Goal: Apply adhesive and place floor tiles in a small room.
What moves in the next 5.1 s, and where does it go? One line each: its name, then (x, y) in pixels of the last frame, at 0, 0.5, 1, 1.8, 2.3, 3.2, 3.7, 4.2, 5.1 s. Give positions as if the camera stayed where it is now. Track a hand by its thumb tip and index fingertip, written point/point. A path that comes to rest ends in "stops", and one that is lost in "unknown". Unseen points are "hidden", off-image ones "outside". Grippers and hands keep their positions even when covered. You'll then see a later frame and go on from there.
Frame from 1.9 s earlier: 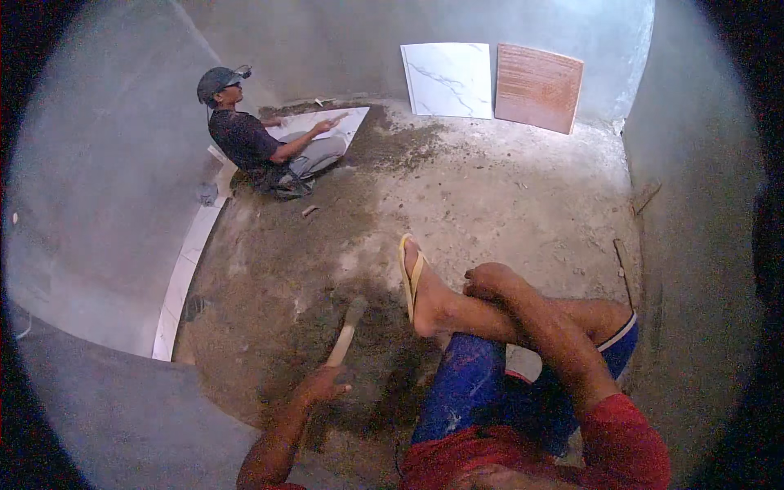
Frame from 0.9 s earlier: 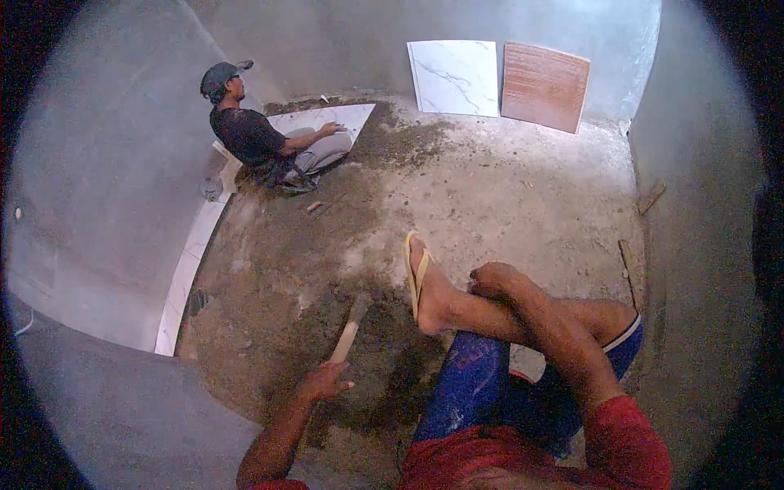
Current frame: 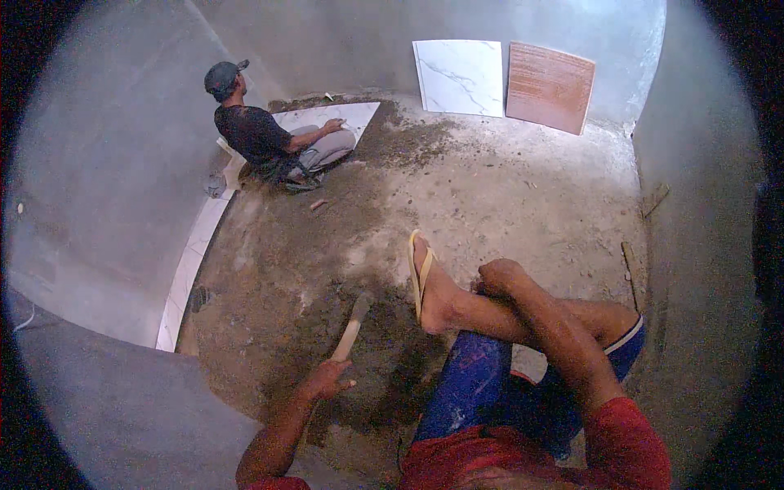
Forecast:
left hand: (354, 380)/(348, 360) (355, 380)/(350, 357) (359, 380)/(354, 357) (353, 380)/(345, 353) (305, 331)/(262, 314) (262, 323)/(216, 318) (261, 323)/(216, 317) (263, 324)/(217, 317) (357, 381)/(353, 358)

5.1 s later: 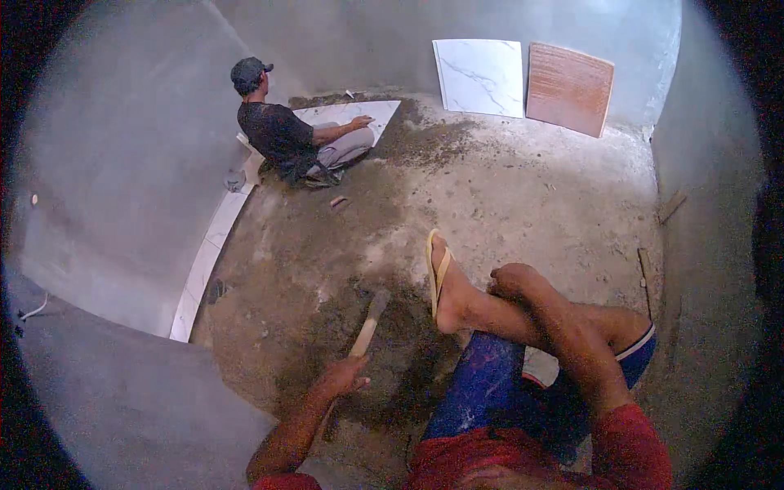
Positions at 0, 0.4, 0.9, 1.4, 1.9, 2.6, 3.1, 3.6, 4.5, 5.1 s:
left hand: (366, 379)/(363, 355) (358, 379)/(358, 356) (352, 377)/(347, 345) (350, 376)/(341, 347) (357, 378)/(348, 352) (352, 369)/(346, 344) (350, 361)/(342, 342) (349, 354)/(339, 342) (348, 349)/(339, 347) (344, 350)/(337, 354)
right hand: (492, 289)/(500, 280) (489, 288)/(498, 280) (491, 290)/(501, 282) (492, 295)/(500, 287) (492, 295)/(497, 286) (481, 293)/(493, 285) (474, 288)/(471, 280) (482, 294)/(483, 282) (483, 296)/(479, 279) (485, 294)/(488, 286)

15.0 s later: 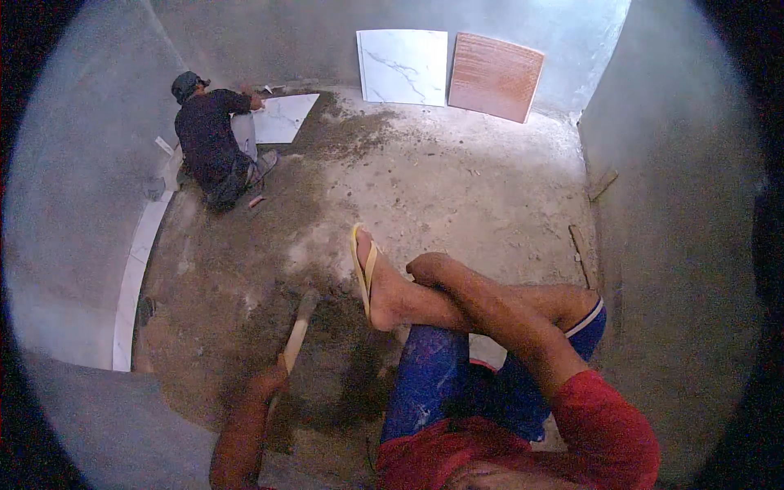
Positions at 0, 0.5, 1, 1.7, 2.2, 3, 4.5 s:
left hand: (288, 357)/(278, 359) (285, 371)/(272, 361) (286, 371)/(276, 373) (283, 357)/(283, 376) (284, 358)/(282, 376) (283, 355)/(282, 369) (281, 354)/(277, 369)

